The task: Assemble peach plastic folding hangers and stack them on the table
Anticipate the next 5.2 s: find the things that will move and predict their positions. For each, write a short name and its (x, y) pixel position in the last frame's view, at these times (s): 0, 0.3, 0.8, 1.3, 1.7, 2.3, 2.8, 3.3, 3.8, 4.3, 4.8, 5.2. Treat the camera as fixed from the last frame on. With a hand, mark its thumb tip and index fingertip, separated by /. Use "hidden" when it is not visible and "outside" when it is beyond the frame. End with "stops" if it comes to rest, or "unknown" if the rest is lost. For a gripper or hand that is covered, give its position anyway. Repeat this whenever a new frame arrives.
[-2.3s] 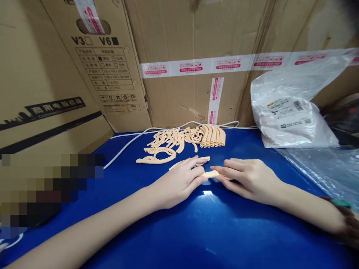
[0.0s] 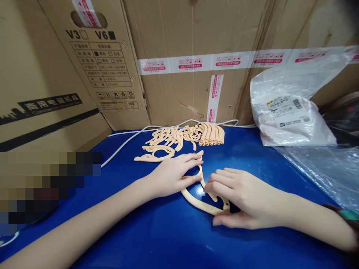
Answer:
peach folding hanger: (197, 191) (197, 191) (196, 185) (199, 180) (203, 183) (206, 184) (214, 190) (216, 191) (207, 160) (206, 165) (205, 165) (168, 136)
left hand: (201, 178)/(205, 164) (200, 173)/(204, 163) (195, 167)/(202, 165) (190, 164)/(203, 164) (188, 164)/(203, 163) (191, 173)/(207, 164) (200, 195)/(206, 161) (206, 206)/(213, 163) (201, 176)/(202, 144) (203, 187)/(203, 148) (199, 182)/(201, 149) (166, 149)/(169, 126)
right hand: (212, 224)/(211, 200) (214, 223)/(210, 206) (221, 205)/(208, 203) (223, 186)/(208, 185) (220, 173)/(210, 170) (215, 187)/(207, 173) (217, 200)/(205, 181) (224, 165)/(215, 162) (221, 156)/(227, 166) (220, 160)/(222, 169) (219, 162)/(223, 172) (219, 171)/(210, 162)

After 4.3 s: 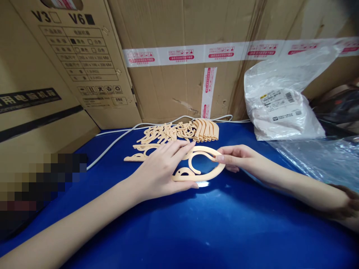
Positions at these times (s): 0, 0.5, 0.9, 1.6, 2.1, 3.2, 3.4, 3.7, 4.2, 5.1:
peach folding hanger: (199, 164) (198, 164) (156, 133) (148, 148) stops
left hand: (197, 187)/(196, 145) (193, 181)/(194, 146) (155, 148)/(158, 122) (145, 157)/(148, 136) (145, 158)/(149, 137) (143, 158)/(150, 138) (143, 158)/(150, 139) (143, 159)/(150, 139) (136, 128)/(141, 117) (187, 188)/(197, 171)
right hand: (214, 157)/(217, 167) (213, 159)/(218, 171) (213, 169)/(204, 160) (210, 174)/(201, 164) (211, 174)/(201, 164) (210, 174)/(200, 164) (210, 174)/(200, 165) (210, 174)/(200, 164) (210, 173)/(200, 164) (203, 147)/(199, 142)

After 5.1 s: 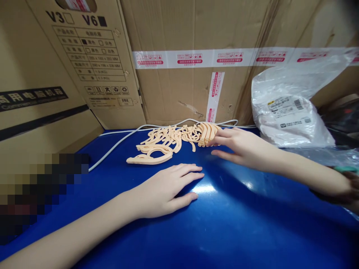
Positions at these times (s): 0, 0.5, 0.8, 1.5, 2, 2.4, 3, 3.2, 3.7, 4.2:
peach plastic hanger hook: hidden hidden (186, 131) (204, 141) (207, 178) (199, 174) (199, 174) (198, 175) (195, 176) (192, 174)
peach plastic hanger arm: (223, 134) (223, 134) (223, 134) (223, 134) (223, 134) (223, 134) (226, 133) (226, 138) (225, 148) (210, 177)
left hand: (197, 197)/(207, 178) (196, 196)/(204, 177) (196, 197)/(204, 178) (198, 194)/(206, 176) (214, 173)/(204, 190) (200, 161)/(193, 179) (199, 161)/(191, 179) (199, 161)/(192, 179) (195, 158)/(190, 175) (194, 157)/(189, 174)
right hand: (213, 153)/(208, 147) (191, 130)/(191, 130) (186, 130)/(189, 131) (214, 150)/(213, 153) (223, 188)/(217, 190) (231, 163)/(223, 153) (228, 155)/(224, 139) (230, 158)/(221, 154) (227, 178)/(215, 171) (229, 187)/(211, 170)

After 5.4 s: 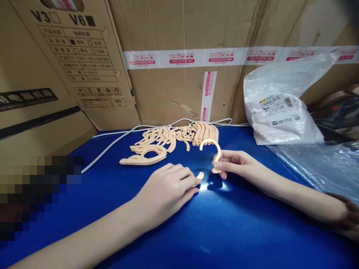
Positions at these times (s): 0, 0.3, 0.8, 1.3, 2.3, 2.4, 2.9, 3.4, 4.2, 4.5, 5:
peach plastic hanger hook: (216, 149) (216, 149) (217, 153) (218, 159) (217, 154) stops
peach plastic hanger arm: (188, 180) (186, 179) (177, 182) (178, 180) (181, 178) (181, 177) (183, 177) (185, 175) (181, 175) stops
left hand: (197, 189)/(200, 185) (192, 183)/(202, 176) (193, 189)/(201, 185) (197, 188)/(205, 175) (194, 184)/(199, 183) (194, 184)/(200, 185) (196, 185)/(204, 182) (198, 184)/(203, 178) (194, 181)/(200, 174) stops
right hand: (212, 166)/(216, 170) (214, 162)/(218, 170) (212, 170)/(217, 166) (212, 178)/(212, 172) (214, 164)/(206, 152) (213, 164)/(206, 151) (213, 164)/(207, 152) (213, 165)/(208, 156) (209, 163)/(211, 154) (211, 164)/(206, 146) (211, 165)/(204, 146)

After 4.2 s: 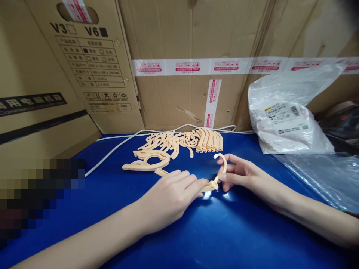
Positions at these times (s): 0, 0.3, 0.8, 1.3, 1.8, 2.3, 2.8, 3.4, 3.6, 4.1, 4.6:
peach plastic hanger hook: (224, 163) (223, 162) (223, 162) (223, 165) (224, 167) (226, 164) (226, 162) (201, 146) (196, 152) (195, 161) (194, 160)
peach plastic hanger arm: (187, 185) (186, 185) (185, 186) (188, 188) (190, 187) (187, 184) (180, 180) (183, 188) (175, 197) (175, 205) (173, 209)
peach plastic hanger arm: (220, 139) (220, 139) (220, 139) (220, 139) (220, 139) (220, 139) (220, 139) (220, 139) (220, 139) (222, 140) (235, 153)
left hand: (201, 192)/(206, 185) (201, 193)/(207, 185) (200, 195)/(206, 188) (203, 200)/(208, 192) (204, 199)/(210, 193) (200, 194)/(208, 186) (197, 188)/(207, 176) (196, 181)/(199, 171) (199, 186)/(199, 168) (202, 181)/(203, 184) (202, 184)/(202, 183)
right hand: (217, 174)/(217, 164) (219, 175)/(212, 155) (219, 175)/(210, 155) (219, 178)/(208, 157) (220, 178)/(208, 158) (220, 178)/(210, 157) (223, 173)/(215, 152) (220, 173)/(216, 151) (220, 171)/(216, 150) (220, 170)/(219, 149) (227, 163)/(228, 150)

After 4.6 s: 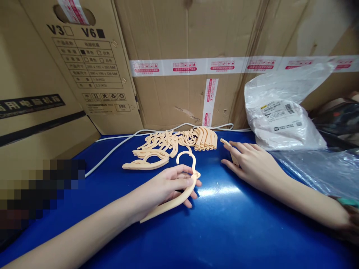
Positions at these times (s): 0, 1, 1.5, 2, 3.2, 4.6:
peach plastic hanger hook: (192, 157) (187, 153) (193, 151) (194, 152) (199, 162) (200, 163)
peach plastic hanger arm: (232, 150) (231, 167) (228, 171) (223, 178) (222, 191) (223, 191)
left hand: (199, 179)/(200, 179) (198, 175)/(196, 172) (198, 177)/(199, 172) (197, 176)/(201, 168) (201, 179)/(204, 181) (202, 178)/(206, 183)
right hand: (224, 160)/(225, 148) (225, 163)/(233, 167) (225, 170)/(218, 171) (219, 179)/(212, 170) (218, 193)/(207, 181) (219, 193)/(210, 183)

